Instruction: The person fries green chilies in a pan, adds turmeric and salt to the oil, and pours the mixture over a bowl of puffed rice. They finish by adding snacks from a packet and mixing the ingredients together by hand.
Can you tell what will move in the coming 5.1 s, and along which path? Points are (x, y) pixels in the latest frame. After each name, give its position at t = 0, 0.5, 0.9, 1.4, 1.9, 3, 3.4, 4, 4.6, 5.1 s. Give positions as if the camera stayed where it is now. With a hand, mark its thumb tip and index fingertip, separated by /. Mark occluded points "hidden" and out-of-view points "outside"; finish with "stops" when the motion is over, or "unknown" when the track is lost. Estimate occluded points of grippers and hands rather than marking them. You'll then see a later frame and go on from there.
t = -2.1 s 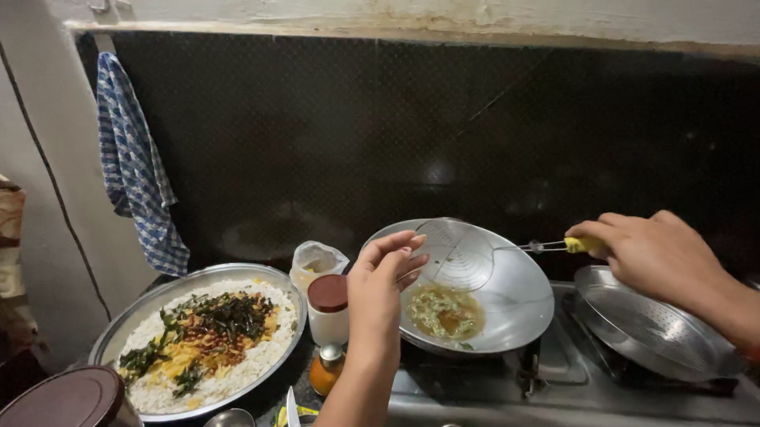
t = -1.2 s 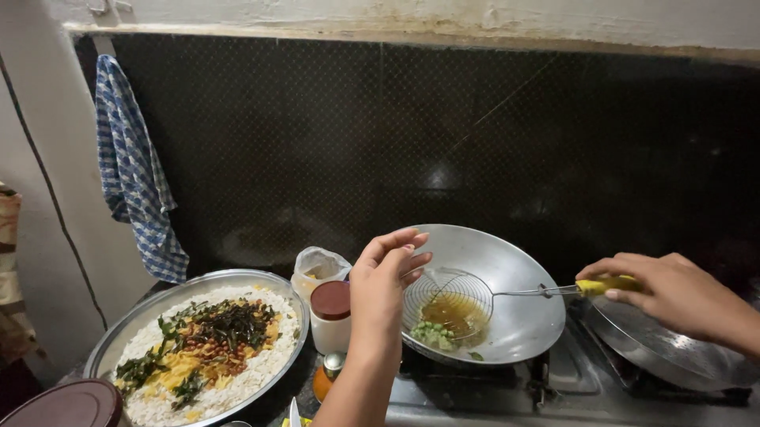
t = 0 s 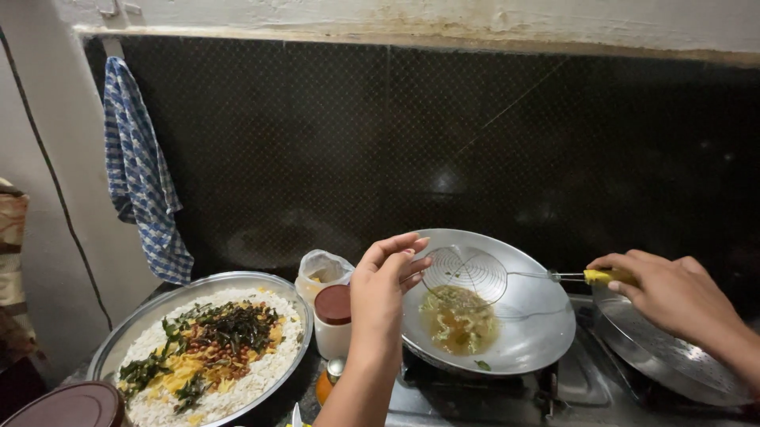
wire skimmer with yellow handle: (507, 274) (515, 294) (519, 292) (512, 296) (501, 262) (505, 251) (531, 283) (500, 298) (520, 282) (491, 311)
chopped green chilies: (458, 318) (458, 334) (456, 325) (464, 332) (460, 323) (460, 323) (460, 323) (441, 318) (462, 322) (429, 330)
right hand: (612, 288)/(602, 274) (611, 301)/(609, 307) (614, 302)/(612, 307) (607, 304)/(606, 308) (600, 289)/(590, 272) (612, 274)/(592, 258) (637, 290)/(633, 284) (603, 300)/(594, 303) (609, 292)/(612, 287) (595, 309)/(586, 312)

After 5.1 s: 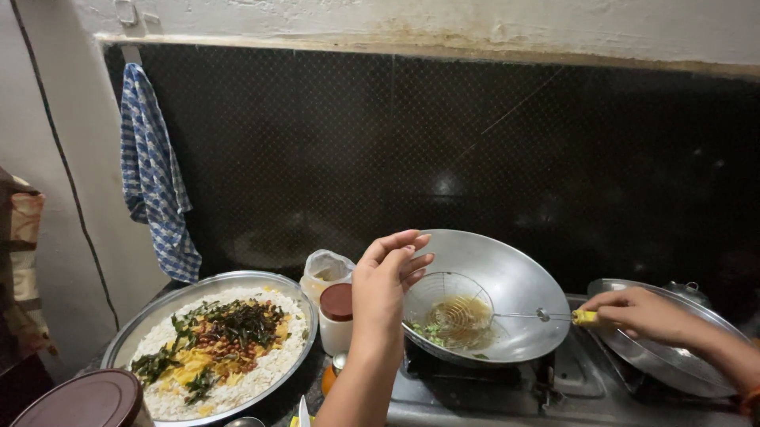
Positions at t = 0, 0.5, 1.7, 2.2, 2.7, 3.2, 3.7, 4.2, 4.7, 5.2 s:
wire skimmer with yellow handle: (493, 314) (531, 282) (521, 285) (520, 296) (504, 312) (507, 289) (508, 281) (509, 284) (508, 270) (509, 273)
chopped green chilies: (432, 331) (467, 310) (458, 302) (463, 321) (439, 332) (439, 310) (436, 296) (440, 304) (438, 283) (441, 289)
right hand: (595, 313)/(587, 317) (627, 289)/(634, 291) (621, 291)/(617, 292) (609, 298)/(612, 296) (604, 309)/(596, 311) (607, 286)/(600, 292) (610, 281)/(600, 287) (612, 280)/(603, 284) (612, 272)/(603, 278) (610, 270)/(603, 278)

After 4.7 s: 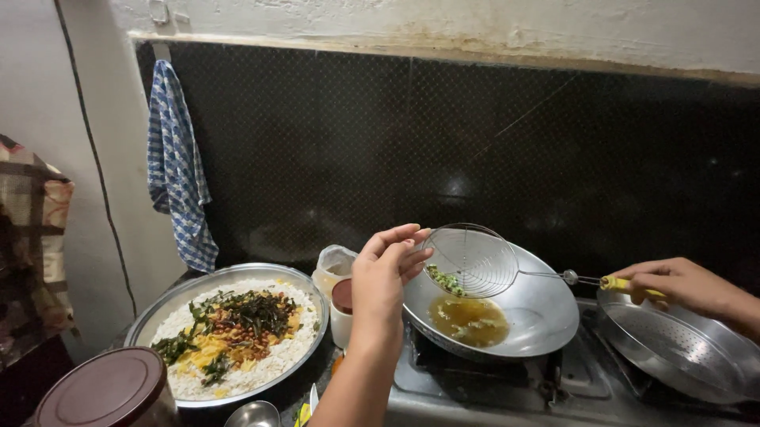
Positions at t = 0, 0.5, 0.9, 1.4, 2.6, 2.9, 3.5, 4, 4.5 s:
wire skimmer with yellow handle: (518, 272) (519, 274) (520, 267) (519, 272) (392, 196) (270, 243) (260, 232) (454, 196) (518, 271)
chopped green chilies: (446, 281) (449, 286) (448, 278) (449, 283) (335, 203) (263, 266) (260, 291) stops
left hand: (405, 242)/(414, 229) (403, 244)/(412, 230) (404, 244)/(413, 230) (400, 243)/(411, 231) (261, 235)/(272, 224) (193, 256)/(207, 245) (190, 240)/(203, 229) (286, 223)/(298, 213) (359, 231)/(368, 221)
right hand: (624, 277)/(614, 283) (622, 275)/(614, 283) (626, 273)/(616, 281) (623, 273)/(616, 280) (466, 204)/(466, 206) (327, 254)/(326, 242) (314, 255)/(315, 239) (534, 204)/(544, 205) (596, 272)/(613, 270)

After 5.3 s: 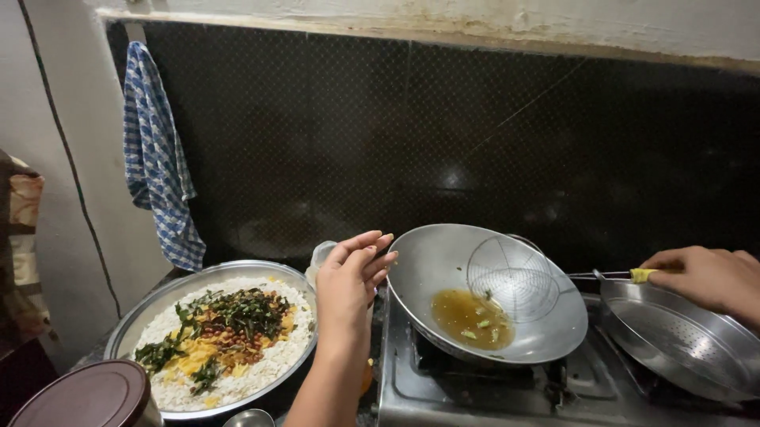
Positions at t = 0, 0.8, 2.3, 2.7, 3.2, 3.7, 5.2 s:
wire skimmer with yellow handle: (551, 275) (524, 293) (508, 282) (511, 274) (421, 220) (236, 259) (491, 304)
left hand: (366, 247)/(377, 236) (364, 247)/(374, 234) (355, 249)/(364, 236) (347, 248)/(358, 234) (268, 239)/(280, 224) (139, 235)/(155, 220) (323, 240)/(336, 229)
right hand: (645, 280)/(656, 276) (629, 292)/(625, 300) (609, 285)/(606, 297) (611, 279)/(609, 292) (513, 217)/(512, 227) (299, 264)/(299, 249) (591, 310)/(597, 311)

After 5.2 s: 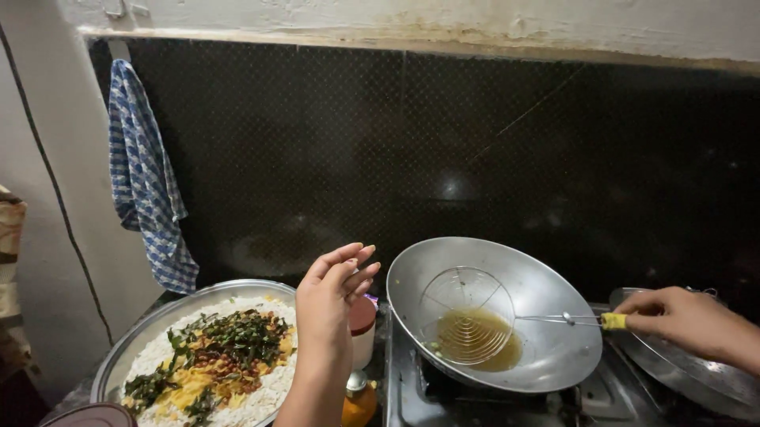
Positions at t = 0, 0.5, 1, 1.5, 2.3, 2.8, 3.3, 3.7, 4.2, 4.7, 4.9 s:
wire skimmer with yellow handle: (514, 317) (506, 325) (506, 318) (525, 320) (494, 319) (493, 318) (494, 316) (491, 318) (486, 263) (274, 279) (257, 302)
left hand: (346, 261)/(358, 248) (348, 262)/(360, 250) (354, 265)/(363, 252) (358, 266)/(369, 252) (369, 279)/(375, 267) (382, 288)/(385, 279) (378, 277)/(379, 271) (383, 283)/(382, 274) (351, 259)/(352, 253) (174, 306)/(176, 303) (179, 341)/(180, 338)
right hand: (622, 321)/(628, 322) (625, 329)/(624, 341) (619, 325)/(628, 343) (630, 330)/(637, 336) (601, 327)/(614, 351) (598, 326)/(604, 347) (604, 328)/(602, 347) (597, 326)/(600, 348) (594, 283)/(596, 299) (339, 301)/(340, 283) (315, 338)/(314, 314)

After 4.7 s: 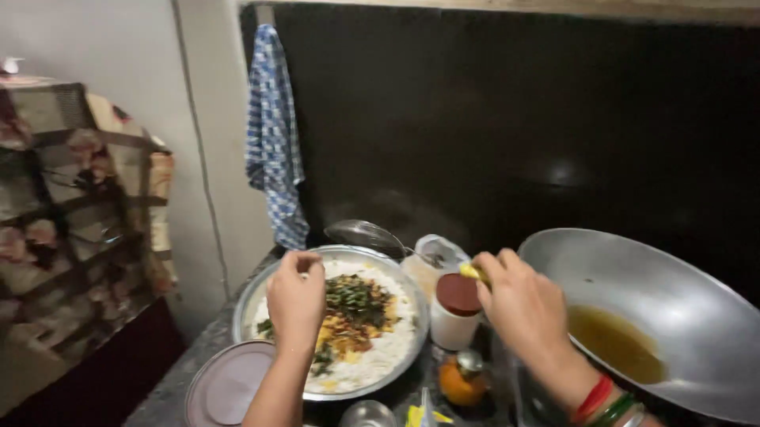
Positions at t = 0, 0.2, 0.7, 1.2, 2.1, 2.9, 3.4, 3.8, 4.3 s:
wire skimmer with yellow handle: (407, 250) (377, 270) (365, 295) stops
round orange turmeric jar with steel lid: (463, 380) (463, 380) (463, 380) (463, 380) (463, 380) (463, 380) (463, 380) (463, 370) (444, 342)
left hand: (315, 262)/(313, 259) (306, 294)/(305, 292) (322, 307)/(321, 309) (271, 276)/(296, 278) (296, 280)/(313, 294) (308, 282)/(320, 301) (323, 291)/(323, 308) (328, 290)/(328, 306) (331, 290)/(329, 299)
right hand: (476, 283)/(479, 264) (431, 314)/(431, 290) (393, 337)/(398, 313) (300, 329)/(309, 307) (302, 344)/(310, 342) (345, 332)/(338, 333) (419, 360)/(426, 340) (461, 361)/(463, 344) (443, 334)/(466, 318)

